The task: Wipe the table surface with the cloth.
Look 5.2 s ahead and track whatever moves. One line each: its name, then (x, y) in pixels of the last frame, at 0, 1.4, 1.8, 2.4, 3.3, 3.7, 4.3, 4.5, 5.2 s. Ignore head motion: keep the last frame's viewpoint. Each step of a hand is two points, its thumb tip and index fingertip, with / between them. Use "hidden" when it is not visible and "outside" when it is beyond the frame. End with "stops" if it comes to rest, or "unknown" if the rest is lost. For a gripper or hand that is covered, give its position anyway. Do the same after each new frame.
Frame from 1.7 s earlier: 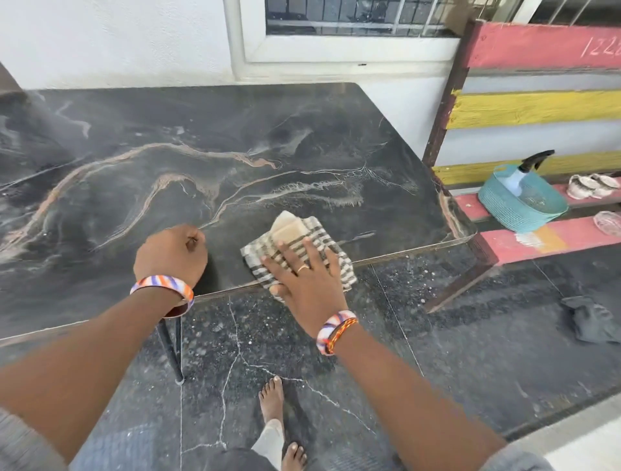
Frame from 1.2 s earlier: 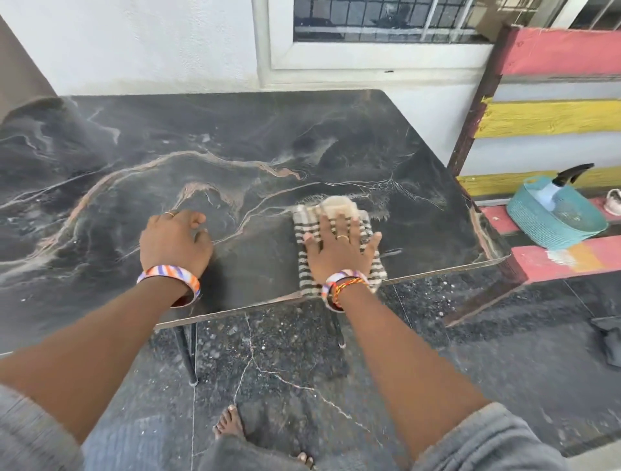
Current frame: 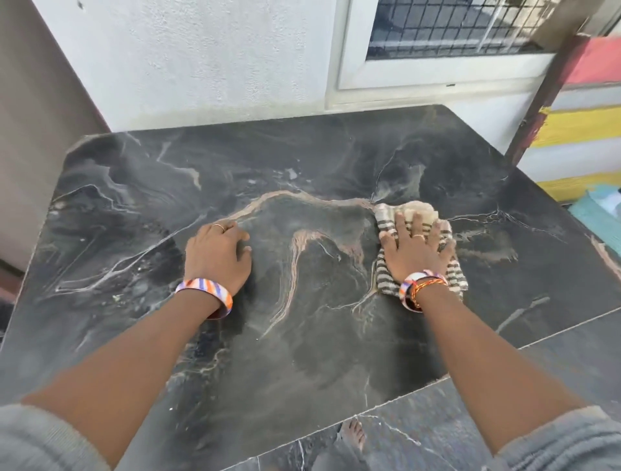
black-and-white striped cloth: (418, 249) (266, 221) (418, 202) (291, 292) (338, 135) (285, 140) (264, 138) (192, 146) (89, 177)
left hand: (244, 247)/(242, 235) (186, 191)/(186, 170) (223, 189)/(230, 171) (222, 216)/(233, 203) (236, 142)/(230, 146) (233, 135)/(230, 144) (188, 142)/(188, 143) (111, 155)/(107, 155) (36, 191)/(39, 196)
right hand: (387, 232)/(401, 210) (242, 226)/(219, 210) (396, 192)/(398, 174) (268, 289)/(252, 262) (317, 124)/(317, 110) (269, 128)/(259, 114) (241, 129)/(243, 111) (164, 137)/(166, 118) (57, 183)/(37, 174)

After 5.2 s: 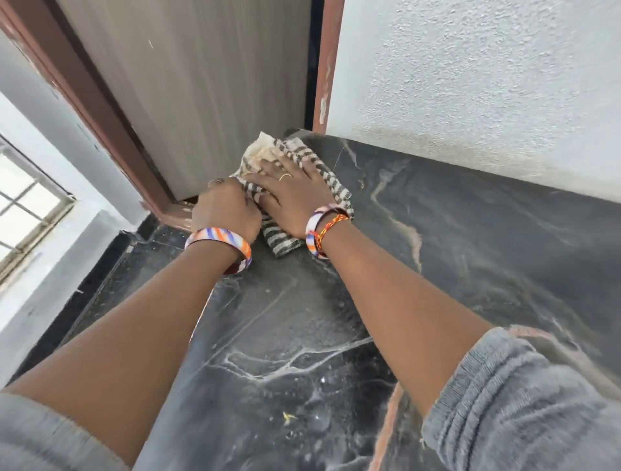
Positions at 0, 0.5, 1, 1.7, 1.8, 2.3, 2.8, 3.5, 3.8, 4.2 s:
black-and-white striped cloth: (291, 190) (533, 296) (397, 252) (284, 318) (310, 341) outside outside outside outside outside
left hand: (240, 195)/(237, 196) (324, 224)/(323, 208) (211, 249)/(222, 237) (178, 330)/(189, 323) (203, 341)/(217, 321) outside/(347, 467) outside outside outside outside
right hand: (260, 190)/(244, 168) (501, 271)/(533, 251) (360, 239)/(371, 205) (243, 333)/(217, 301) (270, 353)/(247, 313) outside outside outside outside outside

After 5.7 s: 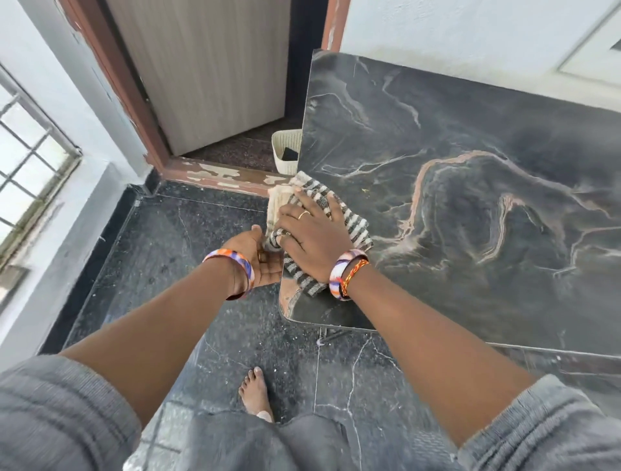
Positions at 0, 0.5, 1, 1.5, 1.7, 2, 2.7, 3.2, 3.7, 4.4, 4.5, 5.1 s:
black-and-white striped cloth: (314, 229) (336, 297) (518, 324) (594, 312) outside outside outside outside outside outside outside outside
left hand: (260, 224)/(282, 244) (275, 253)/(260, 250) (454, 311)/(443, 275) (529, 269)/(515, 246) (544, 238)/(526, 224) (605, 240)/(591, 228) outside outside (617, 142)/(603, 135) outside outside outside
right hand: (283, 229)/(275, 227) (323, 351)/(295, 313) (482, 353)/(473, 316) (569, 286)/(584, 266) (619, 281)/outside outside outside outside (613, 124)/(609, 108) outside outside outside

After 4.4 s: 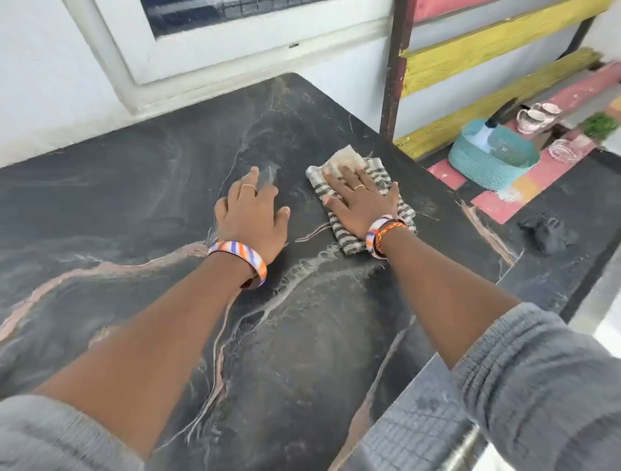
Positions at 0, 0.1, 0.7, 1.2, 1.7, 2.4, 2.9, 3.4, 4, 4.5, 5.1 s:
black-and-white striped cloth: (359, 200) (389, 231) (371, 360) (348, 298) (268, 168) (145, 157) (199, 212) (291, 320) (270, 449) (228, 440) (163, 244)
left hand: (283, 205)/(274, 188) (290, 229)/(283, 209) (261, 293)/(256, 263) (258, 241)/(253, 221) (189, 157)/(177, 148) (97, 189)/(82, 185) (101, 243)/(84, 228) (168, 336)/(151, 303) (108, 468)/(87, 431) (60, 457)/(38, 431) (26, 267)/(23, 259)
right hand: (329, 194)/(324, 170) (355, 224)/(352, 196) (327, 355)/(325, 310) (305, 289)/(303, 250) (235, 166)/(227, 142) (108, 159)/(91, 140) (161, 220)/(145, 196) (246, 327)/(230, 291) outside/(195, 414) (162, 470)/(136, 417) (111, 244)/(103, 212)

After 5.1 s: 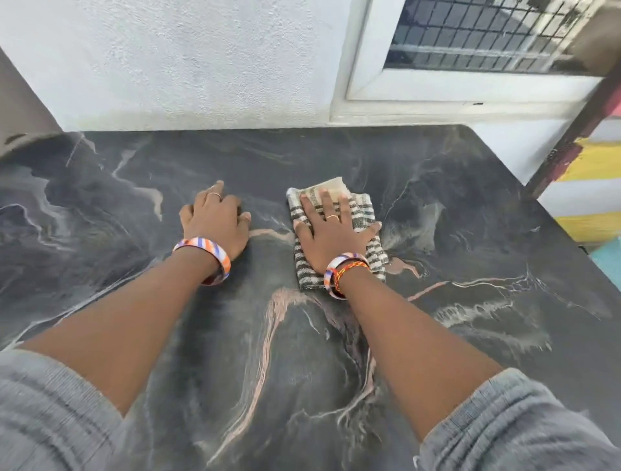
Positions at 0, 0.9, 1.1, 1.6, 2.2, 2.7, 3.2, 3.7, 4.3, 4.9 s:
black-and-white striped cloth: (335, 234) (229, 167) (236, 192) (275, 340) outside outside (207, 334) (228, 174) (48, 165) outside
left hand: (244, 211)/(236, 203) (183, 159)/(175, 151) (188, 185)/(183, 172) (204, 313)/(190, 287) outside outside outside outside/(9, 236) outside/(10, 232) outside
right hand: (302, 218)/(302, 191) (194, 159)/(191, 138) (199, 184)/(194, 162) (220, 338)/(214, 293) outside outside (156, 314)/(183, 268) (193, 155)/(220, 139) outside outside

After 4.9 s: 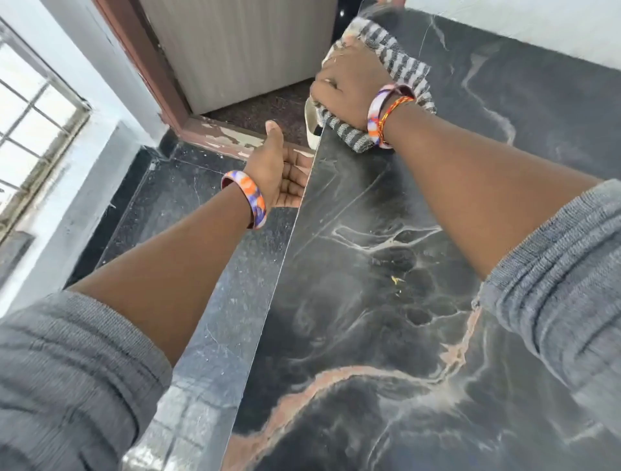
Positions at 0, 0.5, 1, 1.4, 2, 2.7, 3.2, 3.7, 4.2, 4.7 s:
black-and-white striped cloth: (374, 85) (336, 245) (303, 430) outside outside outside outside outside outside outside
left hand: (272, 118)/(309, 167) (238, 244)/(270, 287) (199, 439)/outside outside outside outside outside outside outside outside
right hand: (313, 76)/(336, 107) (261, 258)/(278, 265) outside/(199, 424) outside outside outside outside outside outside outside

